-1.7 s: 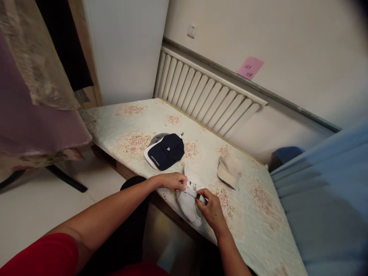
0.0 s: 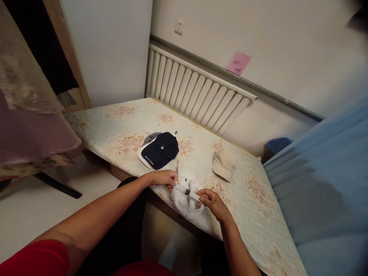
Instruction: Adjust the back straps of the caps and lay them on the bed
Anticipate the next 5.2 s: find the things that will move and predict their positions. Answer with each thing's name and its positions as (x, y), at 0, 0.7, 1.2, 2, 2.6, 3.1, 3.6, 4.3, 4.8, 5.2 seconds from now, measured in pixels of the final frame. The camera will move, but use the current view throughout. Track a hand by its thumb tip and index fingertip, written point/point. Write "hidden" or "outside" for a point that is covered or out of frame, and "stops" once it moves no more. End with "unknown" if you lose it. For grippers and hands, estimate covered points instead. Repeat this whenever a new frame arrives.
white baseball cap: (189, 196) (186, 196) (185, 195) (185, 197) (186, 198) (200, 188) (195, 194) (193, 190) stops
left hand: (176, 187)/(175, 185) (177, 188)/(177, 186) (179, 189)/(178, 187) (180, 191)/(178, 188) (181, 190)/(185, 185) (198, 177)/(197, 178) (201, 194)/(200, 195) (203, 204)/(202, 203) (203, 202)/(205, 203) (205, 199)/(208, 204)
right hand: (199, 198)/(197, 196) (187, 195)/(190, 199) (187, 196)/(189, 199) (187, 195)/(189, 200) (191, 196)/(192, 201) (208, 178)/(206, 180) (213, 197)/(212, 196) (207, 204)/(209, 208) (207, 208)/(206, 204) (208, 208)/(208, 206)

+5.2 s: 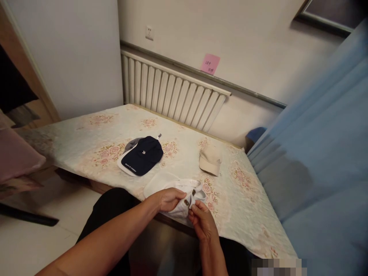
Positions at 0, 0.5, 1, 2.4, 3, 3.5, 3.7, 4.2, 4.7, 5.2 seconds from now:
white baseball cap: (178, 189) (178, 189) (177, 188) (176, 191) (177, 193) (178, 195) (177, 196) (175, 194) (176, 195) (176, 198)
left hand: (188, 197)/(192, 202) (188, 198)/(191, 201) (189, 199)/(189, 198) (187, 201)/(187, 200) (188, 202)/(186, 201) (187, 204)/(185, 202) (186, 206)/(185, 202) (187, 208)/(184, 207) (185, 212)/(183, 215) (185, 218)/(183, 222)
right hand: (192, 205)/(193, 204) (191, 201)/(192, 202) (189, 201)/(191, 206) (189, 202)/(190, 206) (187, 204)/(190, 199) (186, 206)/(190, 204) (187, 205)/(189, 203) (189, 202)/(191, 203) (192, 204)/(192, 206) (212, 194)/(211, 196)

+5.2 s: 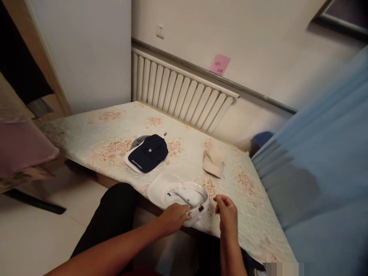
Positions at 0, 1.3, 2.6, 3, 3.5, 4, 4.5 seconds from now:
white baseball cap: (181, 197) (180, 175) (186, 167) (183, 163) (182, 162) (181, 164) (180, 165)
left hand: (189, 217)/(186, 221) (167, 179)/(166, 182) (177, 161)/(178, 159) (174, 157)/(176, 158) (172, 157)/(174, 159) (171, 159)/(173, 161) (170, 159)/(172, 160)
right hand: (216, 196)/(215, 198) (197, 173)/(198, 176) (198, 167)/(199, 172) (194, 164)/(195, 165) (169, 184)/(174, 173) (166, 186)/(171, 176) (161, 183)/(166, 170)

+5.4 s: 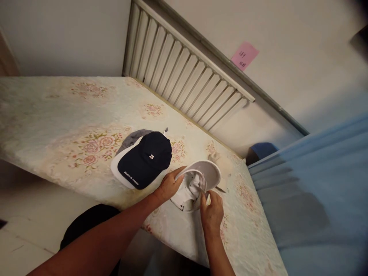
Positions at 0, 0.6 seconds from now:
right hand: (204, 194)/(206, 192) (211, 191)/(212, 197)

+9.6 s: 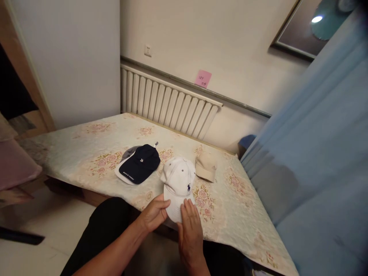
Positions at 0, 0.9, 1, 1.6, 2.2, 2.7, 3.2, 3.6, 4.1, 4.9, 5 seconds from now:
white baseball cap: (179, 188) (185, 216) (185, 218) (190, 227) (192, 228) (191, 236) (187, 242) (179, 250) (180, 256) (184, 255) (183, 254)
left hand: (172, 202)/(180, 191) (170, 202)/(175, 197) (171, 204)/(175, 198) (175, 206)/(183, 200) (173, 199)/(181, 199) (172, 204)/(179, 206) (174, 204)/(177, 207) (180, 213)/(182, 214) (180, 226)/(181, 230) (172, 242)/(181, 242) (171, 242)/(178, 242)
right hand: (180, 222)/(181, 206) (202, 222)/(199, 205) (202, 224)/(199, 206) (215, 213)/(209, 209) (223, 208)/(210, 204) (216, 212)/(213, 202) (214, 221)/(212, 219) (208, 227)/(204, 230) (205, 225)/(205, 231) (205, 230)/(206, 237) (206, 229)/(206, 236)

